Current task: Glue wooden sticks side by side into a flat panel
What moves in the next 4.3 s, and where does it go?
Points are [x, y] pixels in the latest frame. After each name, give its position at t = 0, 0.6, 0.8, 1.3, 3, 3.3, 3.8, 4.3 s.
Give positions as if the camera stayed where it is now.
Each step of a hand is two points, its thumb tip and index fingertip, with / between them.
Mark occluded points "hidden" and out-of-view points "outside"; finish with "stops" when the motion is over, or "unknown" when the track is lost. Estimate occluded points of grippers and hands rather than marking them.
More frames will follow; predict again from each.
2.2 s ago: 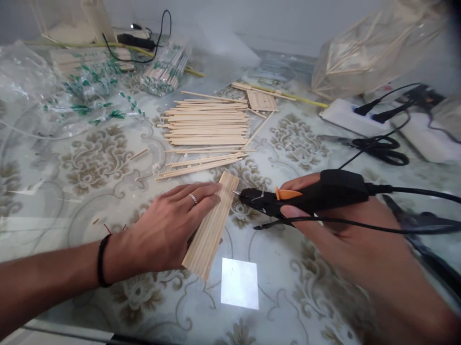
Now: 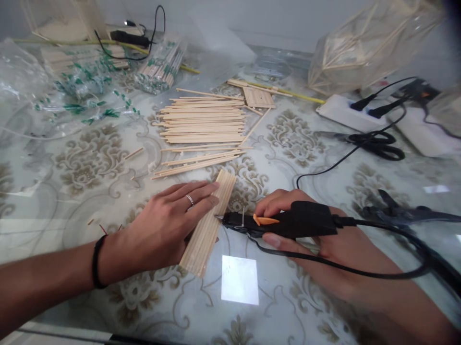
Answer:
black hot glue gun with orange trigger: [284, 221] [287, 213] [289, 213] [291, 222] [289, 236] [287, 242] [282, 262] [281, 266]
right hand: [260, 234]/[264, 225] [264, 224]/[265, 215] [265, 224]/[266, 215] [265, 230]/[269, 222] [263, 242]/[268, 237] [259, 246]/[263, 243] [258, 268]/[267, 266] [256, 269]/[267, 274]

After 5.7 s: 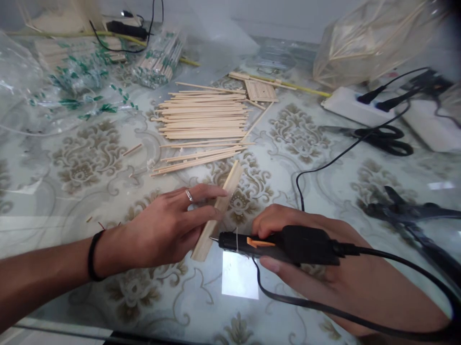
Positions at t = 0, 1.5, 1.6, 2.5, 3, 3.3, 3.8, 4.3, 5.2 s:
black hot glue gun with orange trigger: [281, 246] [281, 248] [281, 248] [282, 247] [282, 251] [281, 253] [281, 256] stops
right hand: [260, 249]/[264, 253] [261, 249]/[266, 254] [262, 250]/[265, 254] [261, 248]/[265, 253] [262, 252]/[268, 257] [263, 255]/[265, 261] stops

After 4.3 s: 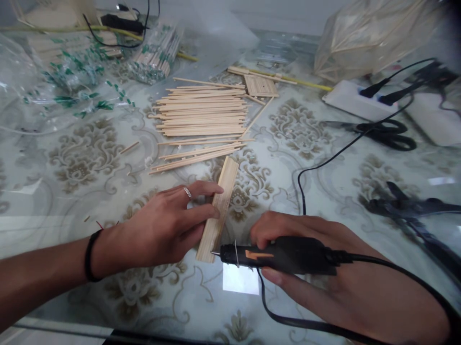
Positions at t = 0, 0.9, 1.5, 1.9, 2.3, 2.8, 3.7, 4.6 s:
black hot glue gun with orange trigger: [279, 257] [279, 255] [279, 247] [280, 255] [278, 257] [279, 252] [277, 259] [282, 251]

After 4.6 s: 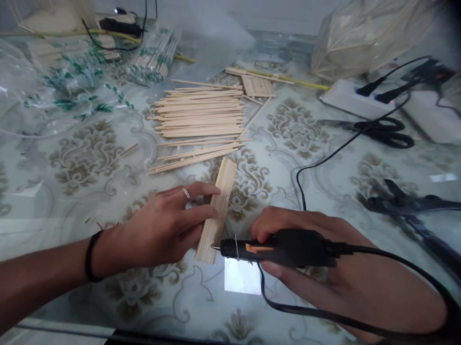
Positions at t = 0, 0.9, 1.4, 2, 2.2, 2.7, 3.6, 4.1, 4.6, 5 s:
black hot glue gun with orange trigger: [279, 249] [280, 253] [278, 259] [279, 258] [282, 258] [281, 249] [276, 261] [286, 251] [278, 264] [278, 257]
right hand: [261, 251]/[262, 257] [266, 256]/[268, 264] [266, 259]/[264, 266] [268, 260]/[265, 267] [268, 258]/[267, 265] [261, 253]/[266, 257] [264, 262]/[263, 269] [266, 254]/[269, 260] [268, 264]/[267, 272] [264, 257]/[265, 264]

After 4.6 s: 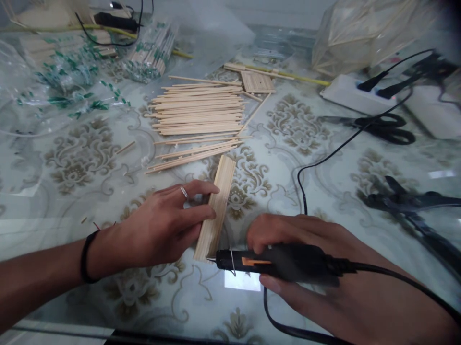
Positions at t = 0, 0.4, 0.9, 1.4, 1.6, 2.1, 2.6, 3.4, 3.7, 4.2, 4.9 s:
black hot glue gun with orange trigger: [277, 263] [277, 256] [279, 252] [282, 256] [276, 256] [277, 252] [277, 249] [288, 237] [298, 231] [318, 227] [323, 220]
left hand: [199, 218]/[210, 221] [200, 218]/[210, 221] [200, 219]/[211, 222] [199, 219]/[210, 222] [200, 218]/[210, 221] [200, 218]/[210, 220] [200, 218]/[210, 220] [198, 217]/[209, 219] [204, 225]/[216, 215] [218, 266]/[219, 213] [221, 268]/[219, 213]
right hand: [267, 263]/[266, 271] [263, 256]/[264, 263] [265, 255]/[265, 262] [266, 258]/[268, 264] [262, 257]/[263, 264] [260, 252]/[262, 256] [259, 248]/[266, 254] [264, 244]/[274, 248] [268, 239]/[276, 241] [278, 235]/[280, 227] [283, 232]/[285, 222]

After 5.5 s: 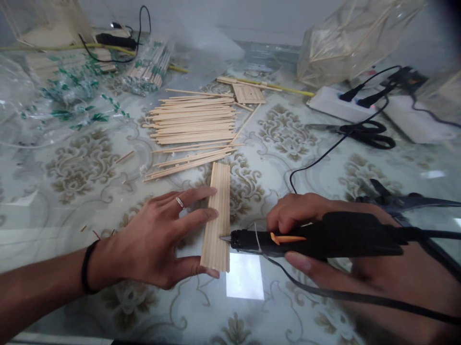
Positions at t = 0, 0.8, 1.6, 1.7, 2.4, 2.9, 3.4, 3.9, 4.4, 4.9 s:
black hot glue gun with orange trigger: [316, 238] [316, 253] [319, 262] [321, 264] [305, 237] [305, 232] [303, 238] [304, 242] [307, 253] [299, 239]
right hand: [275, 250]/[280, 239] [280, 261]/[284, 254] [285, 267]/[289, 261] [285, 266]/[287, 261] [272, 245]/[276, 242] [272, 240]/[274, 235] [269, 243]/[273, 241] [269, 248]/[273, 244] [275, 259]/[278, 256] [273, 256]/[271, 244]

